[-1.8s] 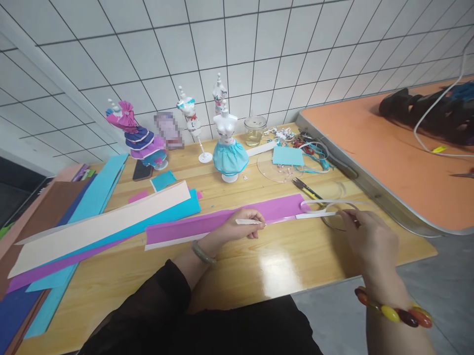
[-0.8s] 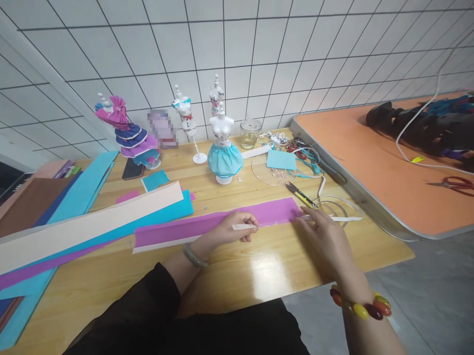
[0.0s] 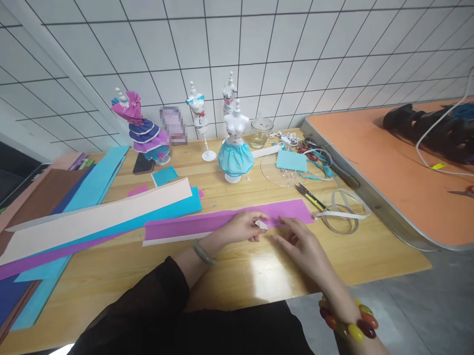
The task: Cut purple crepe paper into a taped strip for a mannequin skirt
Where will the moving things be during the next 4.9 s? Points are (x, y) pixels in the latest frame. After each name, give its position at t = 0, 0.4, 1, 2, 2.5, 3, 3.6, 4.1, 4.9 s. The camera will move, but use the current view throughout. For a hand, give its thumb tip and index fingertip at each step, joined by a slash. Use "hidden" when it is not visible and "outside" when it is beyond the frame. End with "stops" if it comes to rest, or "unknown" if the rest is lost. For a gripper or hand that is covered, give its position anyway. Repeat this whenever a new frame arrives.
thin cream paper trim strip: (260, 225) (270, 229) (270, 227) (269, 224) (268, 224) (273, 224) (223, 235) stops
left hand: (269, 231)/(272, 222) (268, 230)/(271, 210) (265, 231)/(270, 212) (266, 232)/(271, 217) (266, 232)/(271, 222) (270, 236)/(272, 226) (272, 240)/(275, 228) (275, 243)/(274, 229) (273, 245)/(270, 231)
right hand: (278, 235)/(278, 217) (264, 240)/(264, 221) (308, 219)/(308, 214) (311, 216)/(314, 210) (309, 216)/(313, 210) (313, 216)/(317, 209) (288, 241)/(282, 227) (287, 241)/(286, 223) (293, 236)/(296, 220)

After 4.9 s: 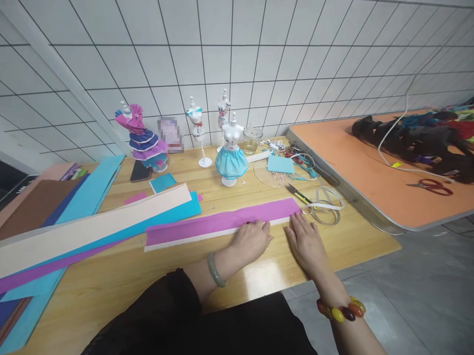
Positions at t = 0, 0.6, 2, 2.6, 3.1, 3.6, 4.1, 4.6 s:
purple crepe paper strip: (224, 220) (224, 220) (225, 221) (227, 220) (226, 219) (226, 221) (220, 226) (207, 233)
thin cream paper trim strip: (224, 233) (224, 233) (226, 232) (228, 230) (227, 230) (227, 233) (220, 241) (206, 253)
left hand: (271, 240)/(267, 228) (225, 248)/(224, 231) (157, 234)/(147, 228) (153, 236)/(147, 240) (153, 245)/(137, 251) (151, 246)/(136, 251) (143, 262)/(134, 265) (105, 270)/(131, 223)
right hand: (287, 230)/(289, 216) (251, 248)/(247, 230) (292, 232)/(293, 220) (294, 232)/(294, 222) (295, 232)/(293, 222) (295, 232)/(294, 223) (301, 232)/(298, 225) (302, 230)/(298, 221)

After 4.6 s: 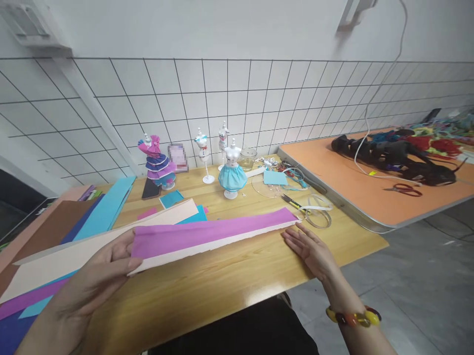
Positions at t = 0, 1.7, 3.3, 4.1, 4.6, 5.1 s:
purple crepe paper strip: (218, 231) (206, 235) (241, 232) stops
thin cream paper trim strip: (220, 243) (207, 245) (242, 239) stops
right hand: (298, 231)/(295, 224) (282, 223)/(276, 218) (278, 219)/(282, 222) (316, 217)/(315, 221) (296, 204)/(297, 208) unknown

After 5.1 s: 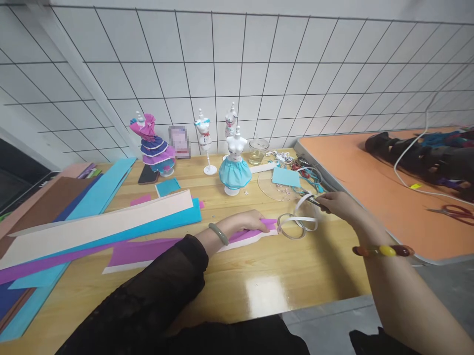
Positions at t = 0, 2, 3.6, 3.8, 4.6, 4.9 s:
purple crepe paper strip: (236, 238) hidden (232, 236) (232, 237) (224, 239) (220, 240)
thin cream paper trim strip: (237, 245) hidden (233, 243) (233, 243) (226, 245) (223, 246)
black and yellow thread snips: hidden (284, 252) (279, 247) (278, 248) (286, 257) (288, 239)

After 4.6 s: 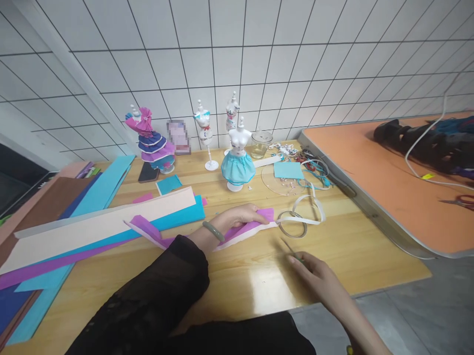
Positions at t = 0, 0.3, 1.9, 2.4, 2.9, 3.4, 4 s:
purple crepe paper strip: (228, 236) (225, 237) (302, 210) (296, 199) (222, 239) (142, 257) (155, 212)
thin cream paper trim strip: (231, 242) (228, 243) (305, 223) (300, 211) (226, 250) (151, 261) (160, 210)
black and yellow thread snips: (293, 253) (294, 234) hidden hidden hidden (187, 152) (208, 187)
right hand: (290, 255)/(289, 262) (303, 243)/(301, 241) unknown

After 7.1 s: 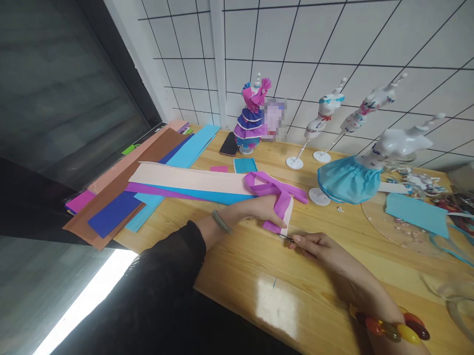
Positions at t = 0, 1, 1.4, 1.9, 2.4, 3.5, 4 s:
purple crepe paper strip: (268, 187) (266, 186) (270, 186) (272, 188) (281, 195) (272, 190) (276, 193)
thin cream paper trim strip: (287, 214) (285, 193) (286, 192) (294, 200) (301, 210) (290, 198) (295, 209)
black and yellow thread snips: (290, 239) (330, 233) (332, 223) (333, 221) (332, 229) (323, 220) (322, 224)
left hand: (292, 230)/(291, 211) (290, 203)/(286, 191) (290, 199)/(286, 188) (302, 212)/(296, 199) (296, 189)/(295, 190) (298, 204)/(294, 203) (303, 222)/(298, 213)
right hand: (294, 237)/(291, 251) (336, 234)/(325, 245) (331, 228)/(334, 230) (317, 223)/(311, 222) (308, 235)/(315, 244) (312, 223)/(304, 227) (307, 227)/(303, 233)

